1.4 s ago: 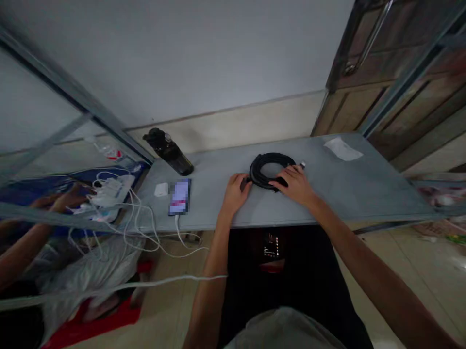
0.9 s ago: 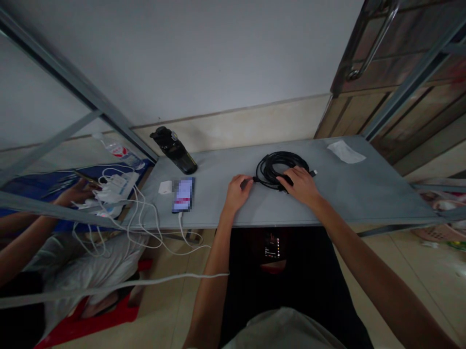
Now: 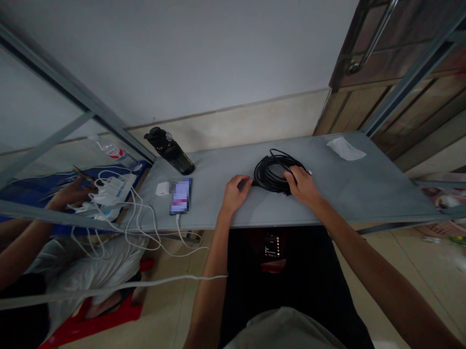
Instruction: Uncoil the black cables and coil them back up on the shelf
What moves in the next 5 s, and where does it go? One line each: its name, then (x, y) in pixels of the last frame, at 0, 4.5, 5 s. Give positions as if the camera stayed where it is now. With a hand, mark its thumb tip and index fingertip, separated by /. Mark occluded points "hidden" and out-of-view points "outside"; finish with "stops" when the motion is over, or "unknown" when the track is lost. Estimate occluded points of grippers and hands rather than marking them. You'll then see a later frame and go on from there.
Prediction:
coiled bundle of black cables: (278, 173) (292, 161) (292, 161)

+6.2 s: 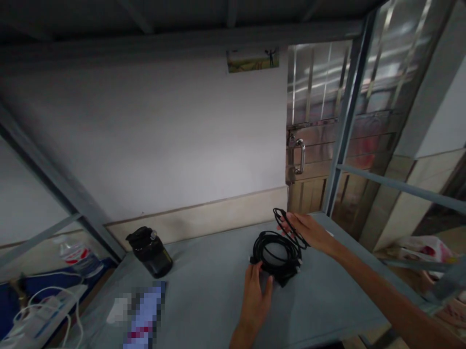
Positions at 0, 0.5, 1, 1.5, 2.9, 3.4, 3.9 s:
black HDMI cable: (290, 229) (280, 225) (299, 227) (303, 248) (270, 266) (262, 311) (239, 299)
left hand: (267, 278)/(264, 264) (266, 279)/(259, 264) (266, 261)/(267, 267) (246, 251)/(246, 251) (246, 253)/(250, 252) (245, 316)/(250, 322) (233, 344)/(220, 317)
right hand: (286, 214)/(283, 228) (282, 214)/(276, 223) (360, 176)/(340, 186) (390, 173)/(373, 186) (289, 225)/(290, 243) (284, 294)/(270, 296) outside/(243, 327)

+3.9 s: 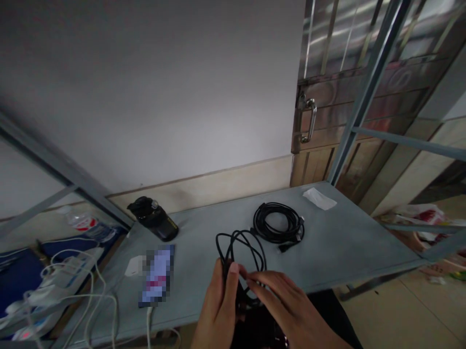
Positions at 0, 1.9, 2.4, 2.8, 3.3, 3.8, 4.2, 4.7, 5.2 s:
black HDMI cable: (242, 257) (237, 295) (226, 287) (234, 288) (208, 293) (221, 276) (232, 263) (230, 249) (230, 249)
left hand: (237, 292)/(223, 272) (53, 271)/(70, 253) (178, 286)/(190, 280) (215, 273)/(206, 263) (190, 266)/(183, 253) (212, 251)/(204, 245) (220, 243)/(218, 240) (225, 258)/(228, 250) (259, 250)/(265, 242)
right hand: (253, 345)/(246, 281) (369, 203)/(356, 220) (248, 290)/(240, 298) (251, 304)/(233, 291) (281, 347)/(270, 338) (279, 334)/(271, 327) (285, 340)/(273, 336) (275, 337)/(273, 332) (282, 339)/(277, 332)

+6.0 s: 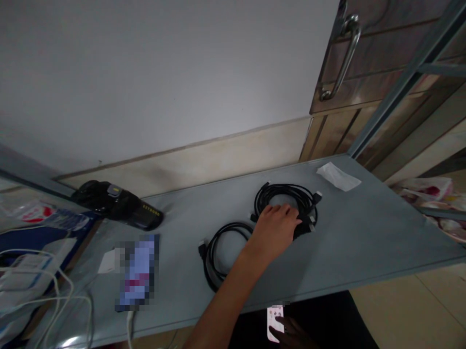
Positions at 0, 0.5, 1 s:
black HDMI cable: (285, 204) (292, 182) hidden
left hand: (299, 221)/(295, 220) (299, 202)/(303, 198) unknown
right hand: (278, 347)/(272, 343) (283, 340)/(282, 340) unknown

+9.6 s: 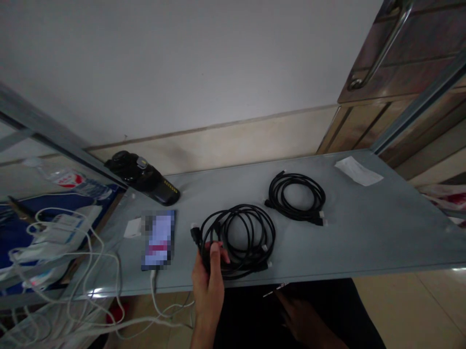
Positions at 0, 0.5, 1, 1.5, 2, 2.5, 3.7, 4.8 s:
black HDMI cable: (232, 244) (251, 287) (269, 261) (247, 242) stops
left hand: (220, 244)/(223, 250) (238, 286)/(238, 287) (248, 260)/(243, 255) (227, 232)/(216, 216) (225, 235)/(220, 225) (217, 235)/(212, 226) stops
right hand: (286, 318)/(273, 293) outside/(266, 303) (294, 248)/(290, 257) (262, 232)/(273, 211) (295, 310)/(287, 311) (283, 306)/(272, 281) (289, 307)/(274, 281) (289, 312)/(268, 284)

